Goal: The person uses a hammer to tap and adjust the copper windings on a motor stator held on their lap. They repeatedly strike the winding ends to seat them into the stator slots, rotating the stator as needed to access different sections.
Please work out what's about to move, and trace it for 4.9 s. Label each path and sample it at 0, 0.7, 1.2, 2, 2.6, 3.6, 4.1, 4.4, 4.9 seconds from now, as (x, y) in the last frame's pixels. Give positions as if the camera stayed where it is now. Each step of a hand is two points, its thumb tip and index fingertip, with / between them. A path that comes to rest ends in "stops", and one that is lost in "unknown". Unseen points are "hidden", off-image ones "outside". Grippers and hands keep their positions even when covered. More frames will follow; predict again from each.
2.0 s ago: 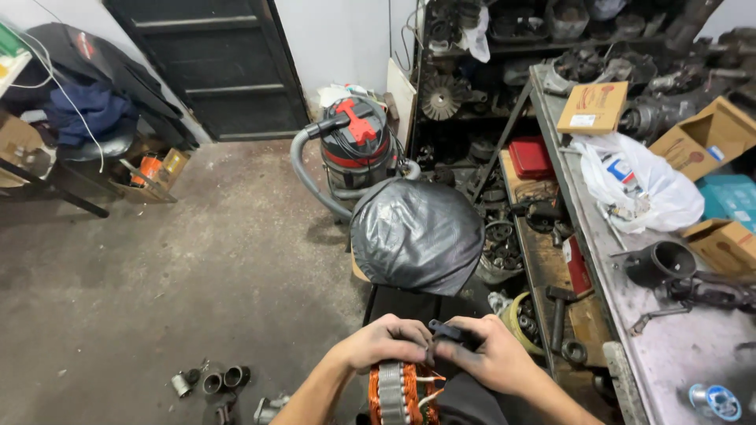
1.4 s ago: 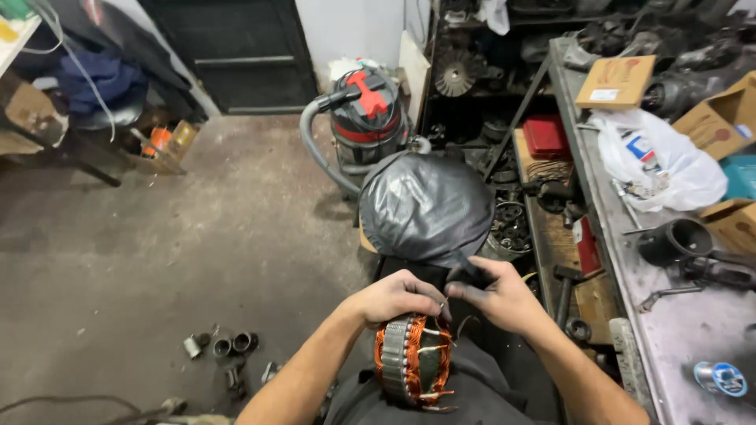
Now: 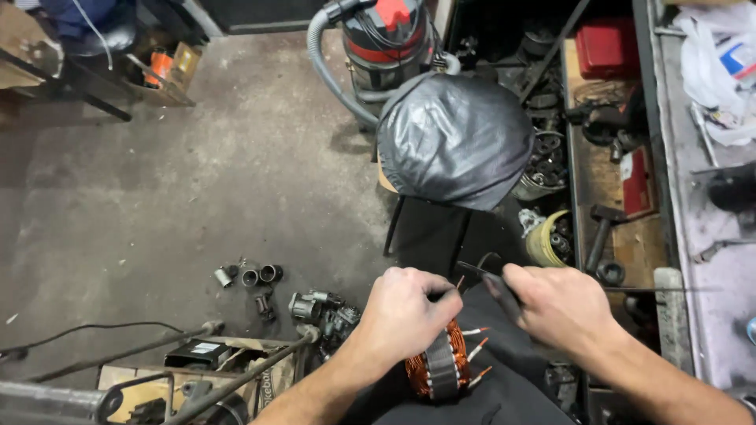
copper-wound motor stator: (437, 359) (446, 373) (443, 367) (440, 366) (428, 366) (429, 365) (435, 371) (435, 371) (423, 348)
flat metal saw blade: (555, 284) (591, 292) (578, 279) (548, 306) (527, 281) (516, 264) (518, 260) (513, 277) (493, 282)
left hand: (456, 294)/(453, 293) (458, 306)/(445, 317) (457, 302)/(447, 311) (453, 296)/(448, 298) (449, 310)/(451, 304) (435, 303)/(436, 299) (438, 305)/(437, 304) (439, 302)/(435, 308) (428, 297)/(439, 297)
right hand: (493, 297)/(517, 292) (501, 301)/(527, 298) (489, 291)/(522, 289) (492, 289)/(522, 294) (490, 290)/(514, 291) (481, 288)/(502, 283) (497, 293)/(505, 282) (485, 291)/(500, 285) (468, 288)/(491, 282)

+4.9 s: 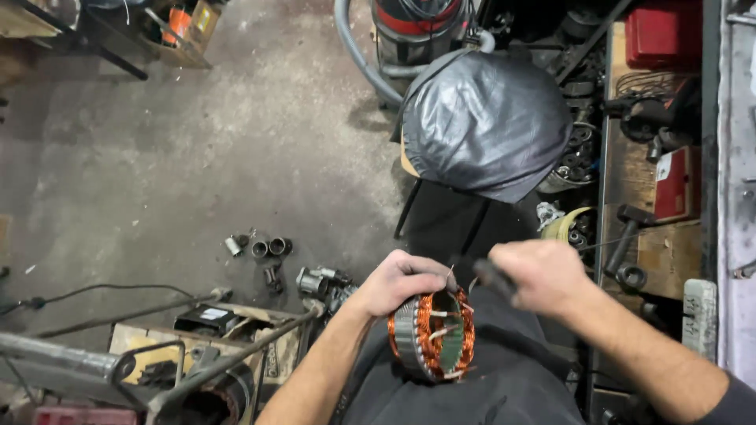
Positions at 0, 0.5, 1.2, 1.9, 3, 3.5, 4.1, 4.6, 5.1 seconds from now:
copper-wound motor stator: (431, 334) (430, 328) (423, 321) (448, 323) (459, 354) (459, 349) (459, 352) (453, 352) (452, 358)
flat metal saw blade: (508, 274) (496, 257) (455, 261) (517, 286) (514, 286) (517, 268) (522, 265) (522, 277) (518, 267)
left hand: (440, 284)/(450, 285) (423, 278)/(435, 281) (409, 274)/(426, 278) (434, 263)/(457, 255) (452, 296)/(465, 297) (458, 299)/(472, 301) (453, 300)/(465, 303) (448, 302)/(460, 303) (448, 306)/(463, 310)
right hand: (481, 278)/(506, 274) (466, 262)/(494, 260) (439, 259)/(464, 253) (513, 287)/(513, 290) (494, 277)/(523, 270) (515, 266)/(520, 252) (494, 275)/(523, 266) (500, 270)/(522, 254) (496, 277)/(522, 264)

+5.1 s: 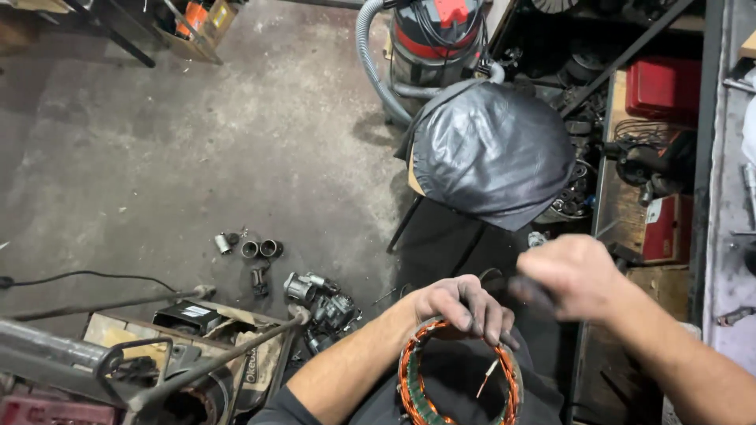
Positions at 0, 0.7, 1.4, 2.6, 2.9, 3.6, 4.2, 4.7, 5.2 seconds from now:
flat metal saw blade: (534, 289) (542, 287) (545, 313) (562, 332) (552, 328) (549, 340) (534, 288) (538, 309) (539, 312)
left hand: (459, 322)/(474, 327) (463, 323)/(477, 328) (482, 325)/(495, 319) (486, 322)/(492, 317) (485, 322)/(489, 317) (459, 306)/(478, 308) (466, 336)/(480, 334) (461, 340)/(473, 337) (464, 345)/(480, 344)
right hand: (510, 297)/(539, 287) (515, 300)/(539, 286) (523, 315)/(544, 302) (537, 321)/(553, 310) (520, 311)/(543, 307) (553, 337)/(545, 323) (521, 298)/(541, 284) (522, 307)/(539, 294) (515, 309)/(538, 296)

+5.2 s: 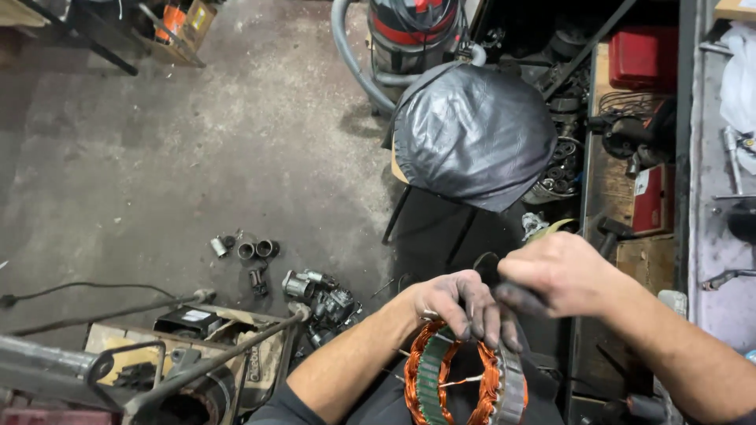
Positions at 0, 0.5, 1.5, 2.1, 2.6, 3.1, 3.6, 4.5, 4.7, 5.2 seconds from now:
copper-wound motor stator: (465, 375) (462, 374) (467, 372) (466, 371) (468, 369) (470, 368) (471, 368) (460, 375) (457, 376) (438, 372)
flat metal saw blade: (529, 299) (532, 309) (565, 293) (595, 262) (578, 278) (570, 292) (568, 295) (522, 323) (527, 322) (531, 325)
left hand: (457, 336)/(472, 334) (468, 338)/(486, 325) (482, 322)/(486, 310) (481, 317)/(483, 307) (482, 315)/(484, 307) (480, 315)/(484, 309) (481, 314)/(484, 306) (441, 325)/(446, 323) (437, 326)/(449, 320) (410, 302)/(434, 308)
right hand: (506, 296)/(527, 282) (514, 315)/(531, 294) (553, 305)/(545, 285) (551, 298)/(561, 282) (534, 294)/(551, 282) (522, 297)/(539, 287) (543, 308)/(539, 293) (494, 312)/(514, 297) (506, 299)/(526, 284) (497, 366)/(468, 329)

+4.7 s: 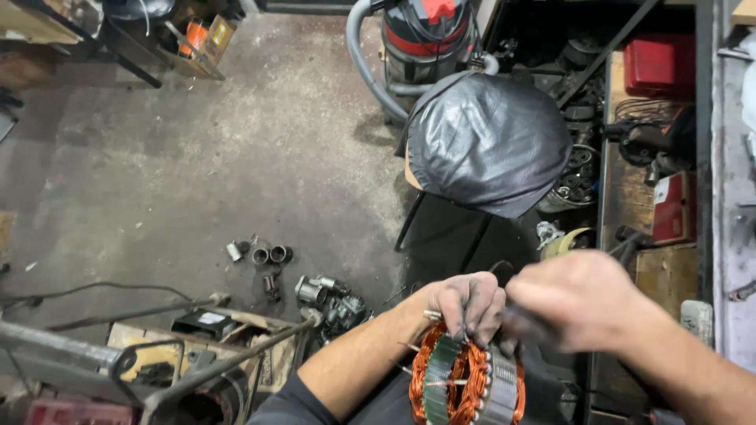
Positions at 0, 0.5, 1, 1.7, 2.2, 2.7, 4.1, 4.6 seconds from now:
copper-wound motor stator: (467, 377) (447, 371) (456, 366) (462, 376) (462, 376) (458, 375) (464, 366) (459, 363)
flat metal saw blade: (537, 323) (540, 325) (560, 324) (552, 274) (551, 270) (529, 272) (571, 269) (603, 261)
left hand: (447, 327)/(459, 321) (420, 303)/(444, 308) (452, 322)/(477, 310) (470, 322)/(486, 316) (469, 318)/(485, 316) (459, 325)/(477, 330) (477, 311)/(477, 305) (474, 302)/(470, 305)
right hand: (516, 301)/(536, 285) (506, 366)/(477, 328) (515, 374)/(493, 334) (510, 294)/(534, 282) (512, 289)/(537, 276) (496, 288)/(518, 277) (527, 290)/(545, 279) (541, 265)/(551, 257)

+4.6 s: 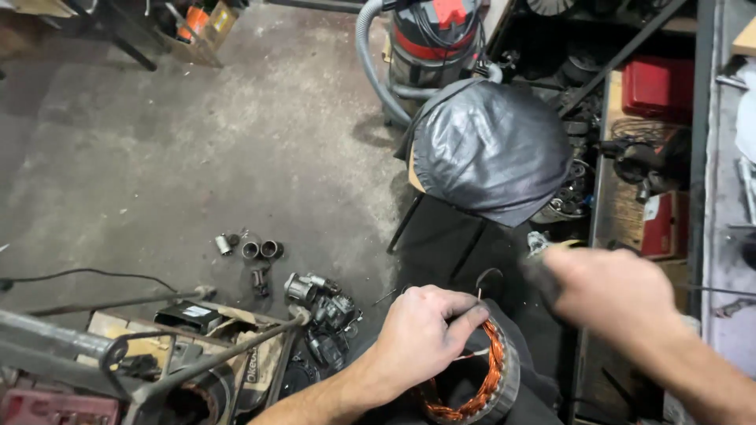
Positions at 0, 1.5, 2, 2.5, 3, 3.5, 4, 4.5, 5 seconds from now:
copper-wound motor stator: (470, 372) (454, 375) (442, 360) (446, 346) (446, 367) (447, 357) (448, 365) (456, 372) (443, 371)
flat metal saw blade: (614, 279) (537, 244) (524, 353) (559, 371) (533, 289) (524, 343) (520, 383) (526, 402) (528, 395)
left hand: (488, 312)/(483, 314) (436, 331)/(451, 331) (418, 312)/(430, 297) (431, 292)/(447, 306) (433, 314)/(447, 322) (435, 291)/(457, 294) (450, 310)/(465, 284) (466, 365)/(466, 348) (429, 312)/(446, 295)
right hand: (551, 278)/(562, 271) (487, 281)/(500, 259) (498, 378)/(483, 314) (499, 382)/(496, 334) (495, 300)/(498, 275) (499, 381)/(499, 370) (490, 412)/(485, 383) (496, 424)/(489, 395) (494, 417)/(488, 391)

